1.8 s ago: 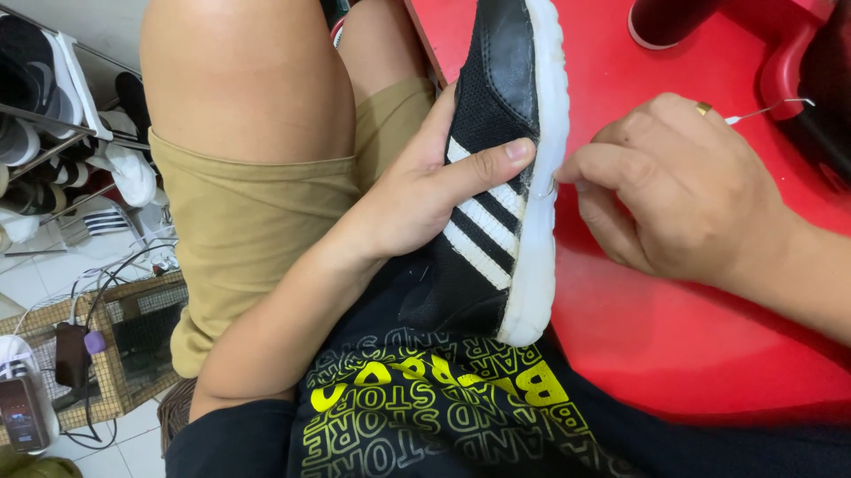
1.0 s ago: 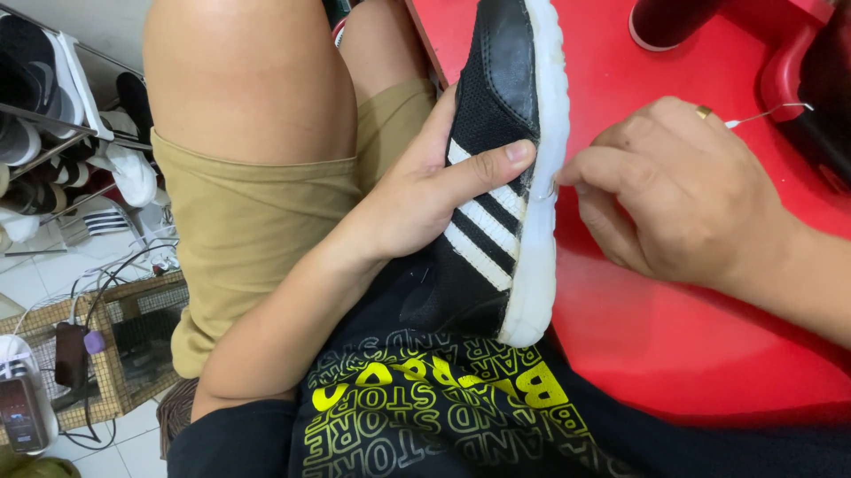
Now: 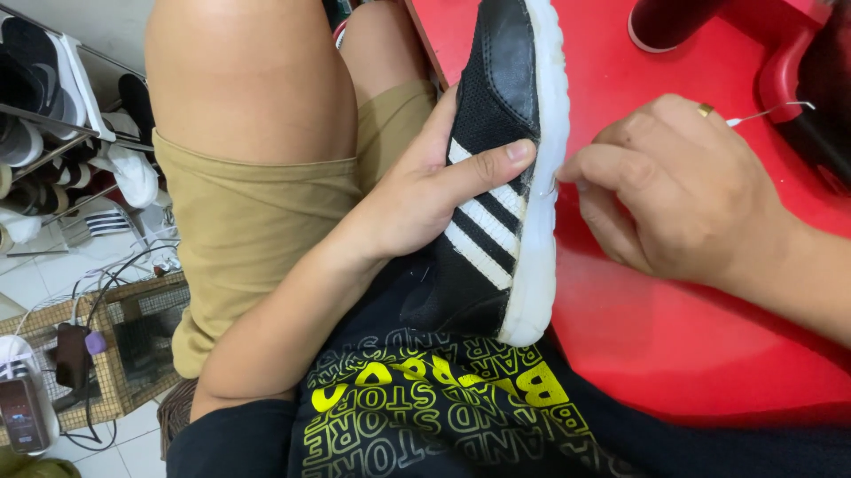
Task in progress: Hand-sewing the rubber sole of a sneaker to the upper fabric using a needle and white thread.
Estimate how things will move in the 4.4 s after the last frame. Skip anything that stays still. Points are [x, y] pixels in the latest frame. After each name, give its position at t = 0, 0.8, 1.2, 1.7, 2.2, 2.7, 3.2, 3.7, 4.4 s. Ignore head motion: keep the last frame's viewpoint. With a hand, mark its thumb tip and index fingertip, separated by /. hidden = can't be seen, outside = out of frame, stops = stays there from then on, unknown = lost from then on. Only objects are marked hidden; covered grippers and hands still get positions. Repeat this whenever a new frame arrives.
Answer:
black sneaker with white stripes and sole: [505, 179] [505, 178] [505, 178] [510, 179] [528, 180] [522, 178] [528, 180] [515, 177] [510, 175]
double-ended metal hook tool: [670, 143] [668, 140] [659, 179] [657, 170] [700, 151] [677, 149] [683, 152] [681, 161] [669, 162]
left hand: [522, 151]/[521, 88] [523, 149]/[522, 85] [522, 150]/[507, 81] [527, 152]/[506, 71] [552, 142]/[522, 71] [545, 145]/[521, 70] [551, 141]/[525, 72] [534, 137]/[513, 69] [527, 140]/[515, 78]
right hand: [588, 161]/[573, 156] [586, 154]/[577, 150] [555, 214]/[548, 167] [553, 193]/[558, 173] [574, 177]/[580, 173] [570, 186]/[583, 170] [577, 159]/[595, 176] [560, 191]/[549, 162] [584, 190]/[561, 145]

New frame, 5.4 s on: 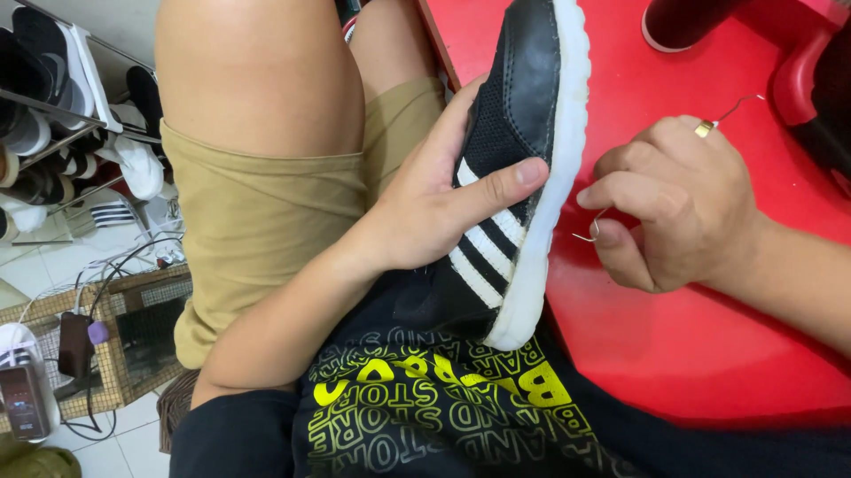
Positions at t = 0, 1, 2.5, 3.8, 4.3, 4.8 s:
double-ended metal hook tool: [668, 162] [667, 168] [667, 170] [661, 172] stops
right hand: [602, 221]/[596, 188] [579, 194]/[557, 195] [577, 198]/[555, 198] [592, 190]/[567, 185] [578, 203]/[563, 193] [594, 180]/[570, 181]

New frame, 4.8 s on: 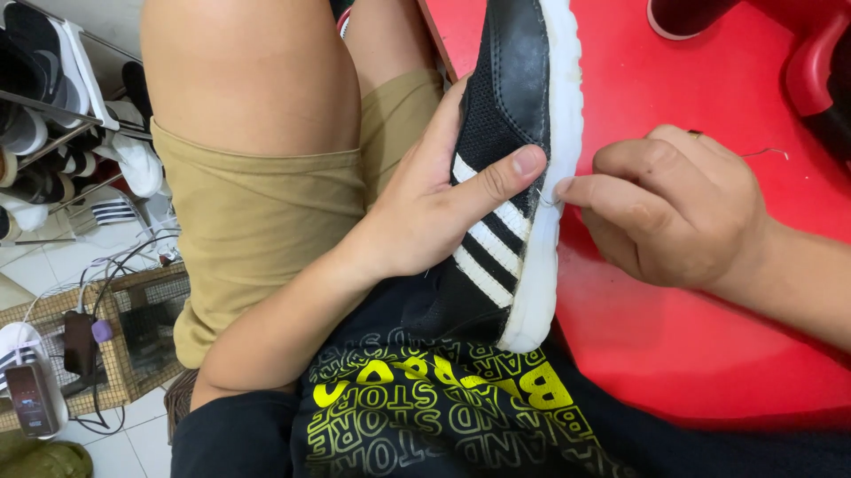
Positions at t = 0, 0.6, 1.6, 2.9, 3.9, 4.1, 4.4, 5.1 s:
double-ended metal hook tool: [665, 174] [669, 173] [663, 183] [672, 185] [672, 182] [677, 181] [681, 177] [687, 171]
right hand: [597, 178]/[571, 178] [579, 194]/[561, 189] [584, 190]/[571, 179] [597, 191]/[567, 181] stops

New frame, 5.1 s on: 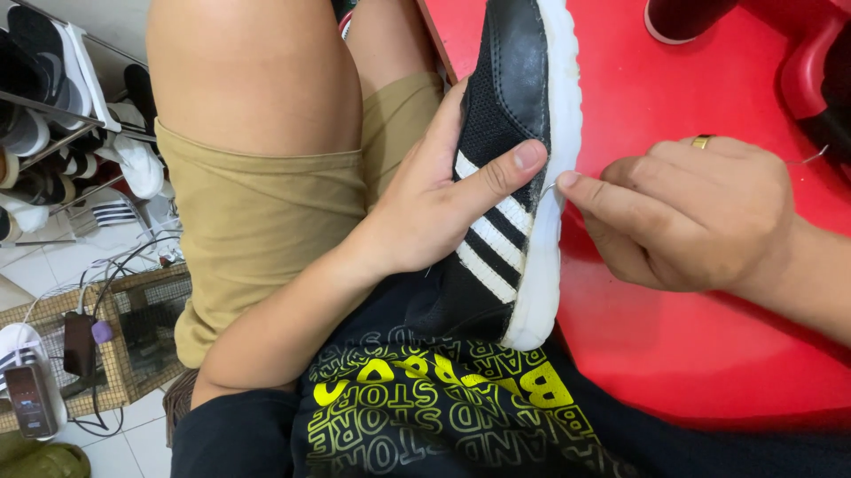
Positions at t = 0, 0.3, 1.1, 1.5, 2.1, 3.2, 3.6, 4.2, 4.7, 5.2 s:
right hand: [591, 191]/[568, 176] [590, 192]/[566, 178] [590, 189]/[565, 178] [589, 193]/[563, 181] [589, 196]/[563, 182] [599, 176]/[566, 170] [595, 188]/[564, 180] stops

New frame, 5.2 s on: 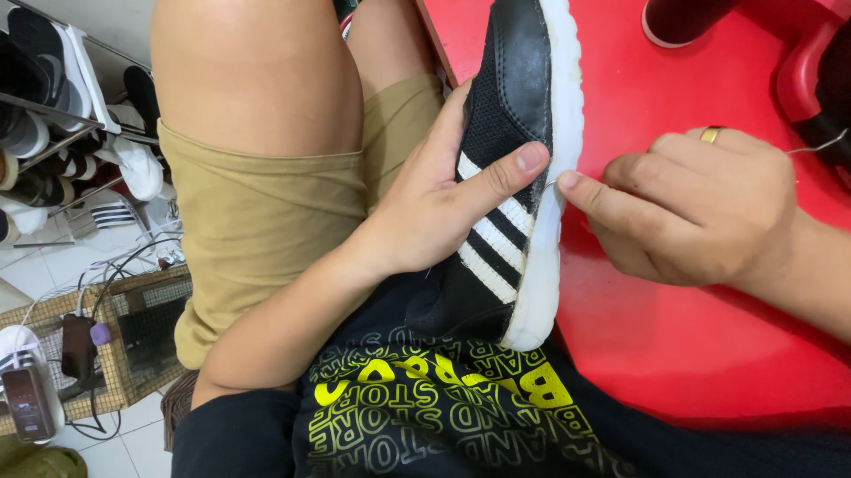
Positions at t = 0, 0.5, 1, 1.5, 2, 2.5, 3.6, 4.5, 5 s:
black sneaker with white stripes and sole: [512, 179] [511, 180] [511, 178] [511, 178] [511, 179] [510, 180] [495, 169] [505, 176] [506, 176]
double-ended metal hook tool: [693, 166] [695, 165] [698, 168] [694, 167] [697, 166] [708, 155] [665, 150] [653, 173] [649, 180]
left hand: [535, 152]/[520, 83] [533, 152]/[521, 85] [534, 152]/[519, 86] [533, 151]/[520, 88] [535, 150]/[521, 89] [534, 155]/[519, 88] [513, 160]/[488, 71] [512, 183]/[476, 71] [514, 183]/[478, 69]
right hand: [593, 185]/[569, 175] [593, 183]/[569, 176] [577, 180]/[574, 186] [589, 183]/[569, 177] [596, 183]/[569, 177] [595, 193]/[591, 178] [598, 181]/[589, 184] [591, 199]/[560, 193] [583, 209]/[555, 200]

